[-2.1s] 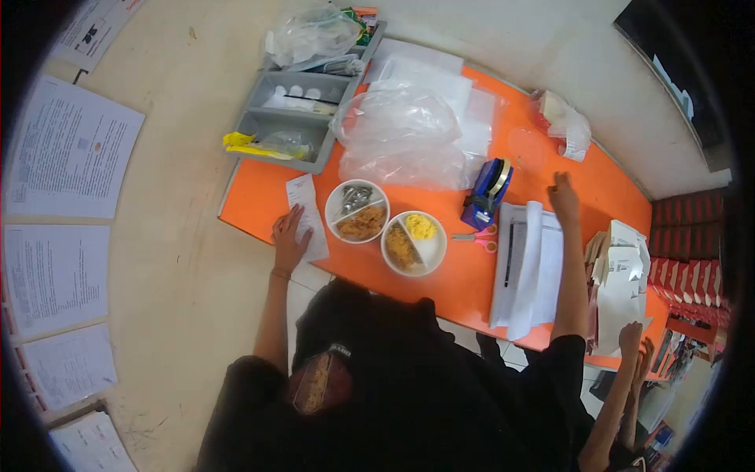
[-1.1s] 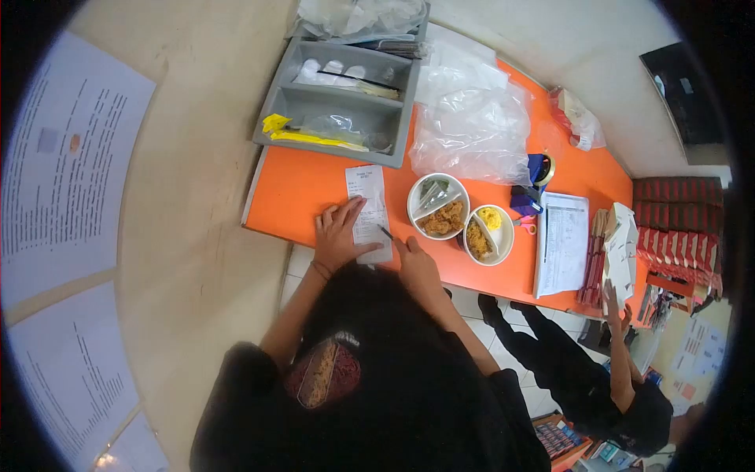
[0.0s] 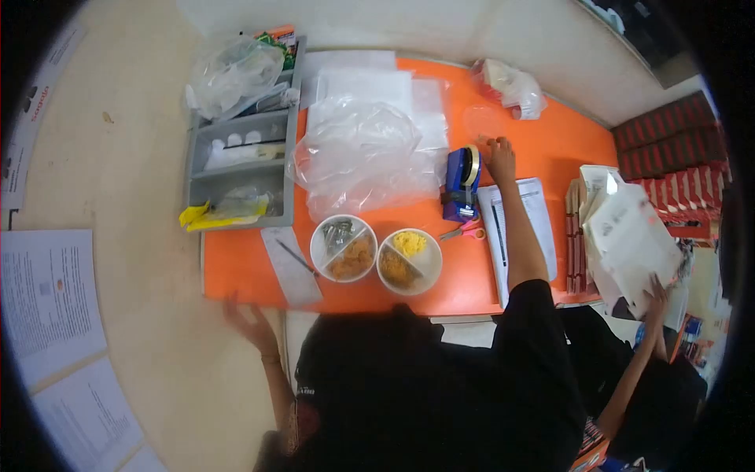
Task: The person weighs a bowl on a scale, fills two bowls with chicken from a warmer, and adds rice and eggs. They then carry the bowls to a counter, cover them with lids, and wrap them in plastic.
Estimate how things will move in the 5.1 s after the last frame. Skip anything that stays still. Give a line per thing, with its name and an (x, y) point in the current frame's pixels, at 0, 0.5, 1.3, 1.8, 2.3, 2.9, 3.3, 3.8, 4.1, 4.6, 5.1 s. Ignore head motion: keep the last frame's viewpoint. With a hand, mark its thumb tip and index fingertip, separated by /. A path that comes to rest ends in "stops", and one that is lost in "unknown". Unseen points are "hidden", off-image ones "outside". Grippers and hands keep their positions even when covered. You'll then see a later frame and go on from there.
clear round plastic lid: (484, 124) (472, 214) (434, 300) (429, 312) (411, 319) (394, 319) (392, 322) (390, 328) (394, 316) (388, 322) (396, 326)
left hand: (251, 297)/(235, 289) (359, 279)/(359, 260) (405, 317)/(413, 309) (423, 342)/(431, 336) (404, 343)/(411, 334) (390, 341)/(394, 333) (388, 338)/(392, 331) (387, 336)/(389, 331) (386, 344)/(392, 335) (388, 353)/(396, 342) (397, 352)/(403, 342)
right hand: (486, 150)/(489, 139) (464, 245)/(474, 233) (454, 299)/(458, 285) (429, 343)/(436, 323) (409, 351)/(419, 331) (397, 346)/(404, 331) (390, 352)/(399, 331) (391, 348)/(397, 335) (403, 345)/(402, 338) (400, 348)/(400, 343) (416, 337)/(425, 328)

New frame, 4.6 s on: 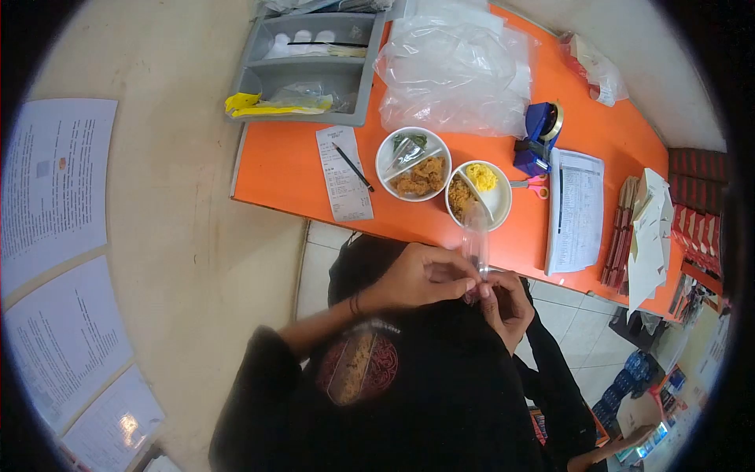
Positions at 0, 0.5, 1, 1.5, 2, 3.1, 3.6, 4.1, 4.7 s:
clear round plastic lid: (475, 248) (480, 255) (458, 252) (427, 332) outside outside hidden hidden hidden
small brown sauce packet: hidden hidden hidden hidden hidden hidden hidden outside (327, 464)
left hand: (468, 285)/(476, 274) (474, 286)/(482, 276) (456, 302)/(464, 288) (453, 359)/(453, 349) outside outside unknown
right hand: (479, 283)/(480, 276) (499, 273)/(508, 265) (470, 288)/(483, 279) (459, 355)/(461, 340) outside outside unknown

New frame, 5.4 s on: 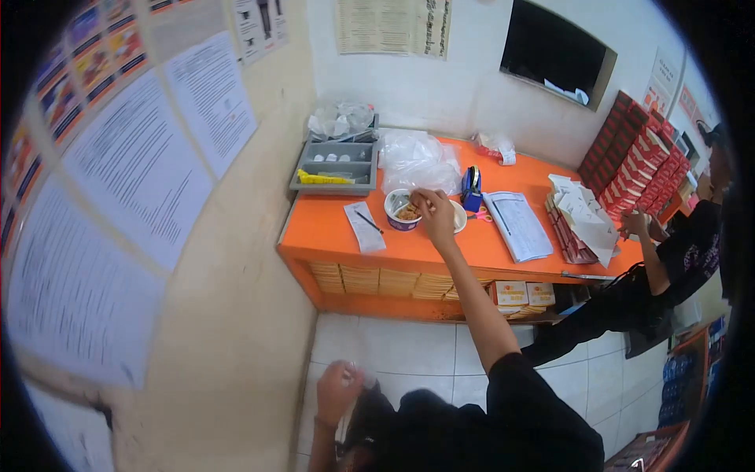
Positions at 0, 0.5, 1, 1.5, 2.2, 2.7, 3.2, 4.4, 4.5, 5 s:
clear round plastic lid: (357, 358) (444, 257) (452, 216) (454, 226) (458, 235) (464, 236) (464, 240) (468, 231) stops
paper bowl with egg and chicken: (452, 217) (452, 217) (452, 217) (454, 226) (459, 235) (464, 236) (464, 240) (469, 234) (469, 233) (465, 236)
small brown sauce packet: (416, 199) (401, 201) stops
left hand: (360, 368)/(350, 373) (417, 246)/(417, 251) (439, 208)/(433, 209) (442, 215)/(434, 215) (470, 230)/(457, 207) (475, 222)/(464, 204) (467, 216)/(461, 212) (467, 212)/(461, 201) (461, 209)/(457, 199) (435, 157)/(435, 146)
right hand: (419, 197)/(416, 191) (453, 223)/(446, 217) (468, 203)/(466, 197) (467, 209)/(466, 205) (473, 220)/(468, 213) (482, 225)/(479, 221) (482, 230)/(481, 226) (473, 214)/(474, 208) (463, 218)/(465, 211) (454, 222)/(461, 211)

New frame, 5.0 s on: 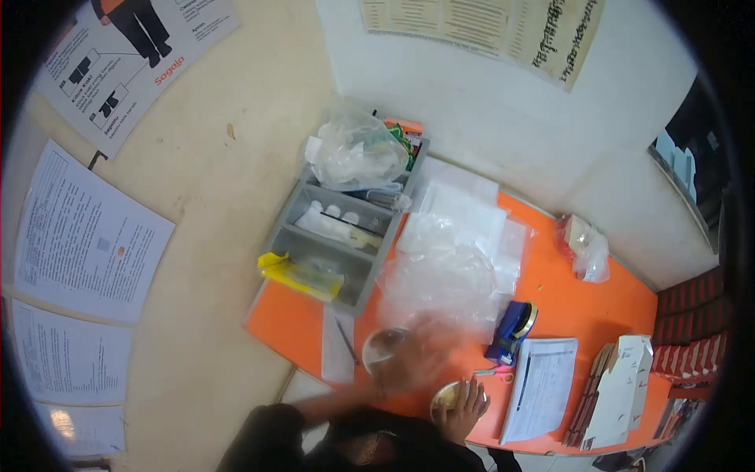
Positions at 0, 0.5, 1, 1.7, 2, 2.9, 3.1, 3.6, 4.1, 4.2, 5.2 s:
crumpled translucent plastic bag: (356, 150) (327, 144) (348, 162) (333, 148) (333, 148) hidden hidden hidden hidden hidden hidden
left hand: (447, 343)/(458, 323) (307, 151)/(303, 138) (337, 160)/(335, 157) (387, 164)/(397, 143) (389, 166)/(392, 147) outside (434, 464)/(444, 465) (447, 448)/(448, 437) outside outside (602, 447)/(610, 439)
right hand: (442, 398)/(465, 379) (447, 395)/(466, 377) (446, 392)/(465, 374) (450, 390)/(469, 375) (445, 393)/(468, 377) outside (264, 457)/(259, 454) outside outside outside outside

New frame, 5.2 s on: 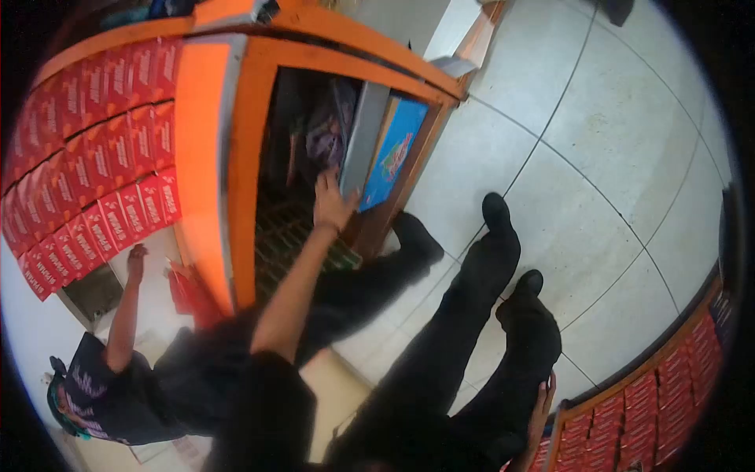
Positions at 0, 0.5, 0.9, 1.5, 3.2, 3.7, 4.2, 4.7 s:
grey plastic bin: (330, 136) (337, 152) (343, 194) (333, 161) (342, 175) stops
plastic bag of clear lids: hidden hidden hidden hidden (320, 56) (318, 99) (317, 173) (386, 253)
left hand: (356, 186)/(335, 163) (352, 188)/(337, 192) (368, 237)/(355, 228) (356, 210)/(345, 200) unknown
right hand: (547, 380)/(550, 367) (559, 324)/(563, 317) (559, 331)/(564, 323) (558, 307)/(561, 303) unknown

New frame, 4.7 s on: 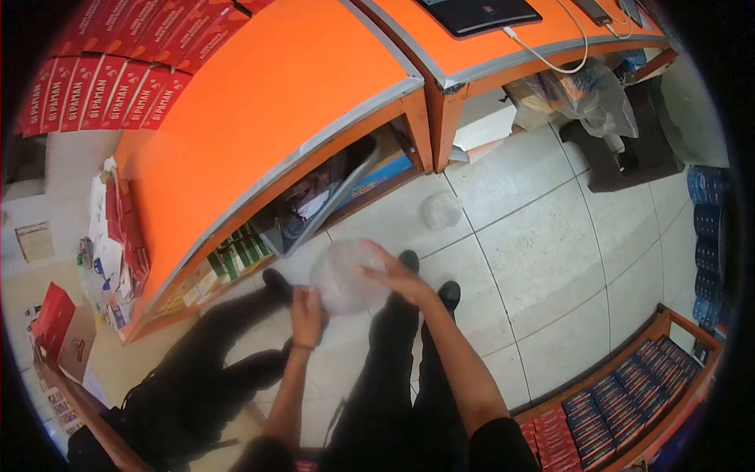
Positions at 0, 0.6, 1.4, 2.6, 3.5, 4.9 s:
plastic bag of clear lids: (349, 276) (419, 279) (400, 268) (240, 429) (171, 427) (102, 324)
small stack of clear lids: (441, 211) (441, 211) (415, 206) hidden hidden hidden
left hand: (315, 288)/(315, 290) (399, 285)/(395, 282) (378, 280)/(376, 280) outside (160, 471)/(154, 471) (85, 351)/(83, 350)
right hand: (363, 269)/(371, 235) (444, 242)/(465, 231) (423, 235)/(432, 227) outside/(171, 453) (152, 449)/(150, 436) (84, 335)/(86, 326)

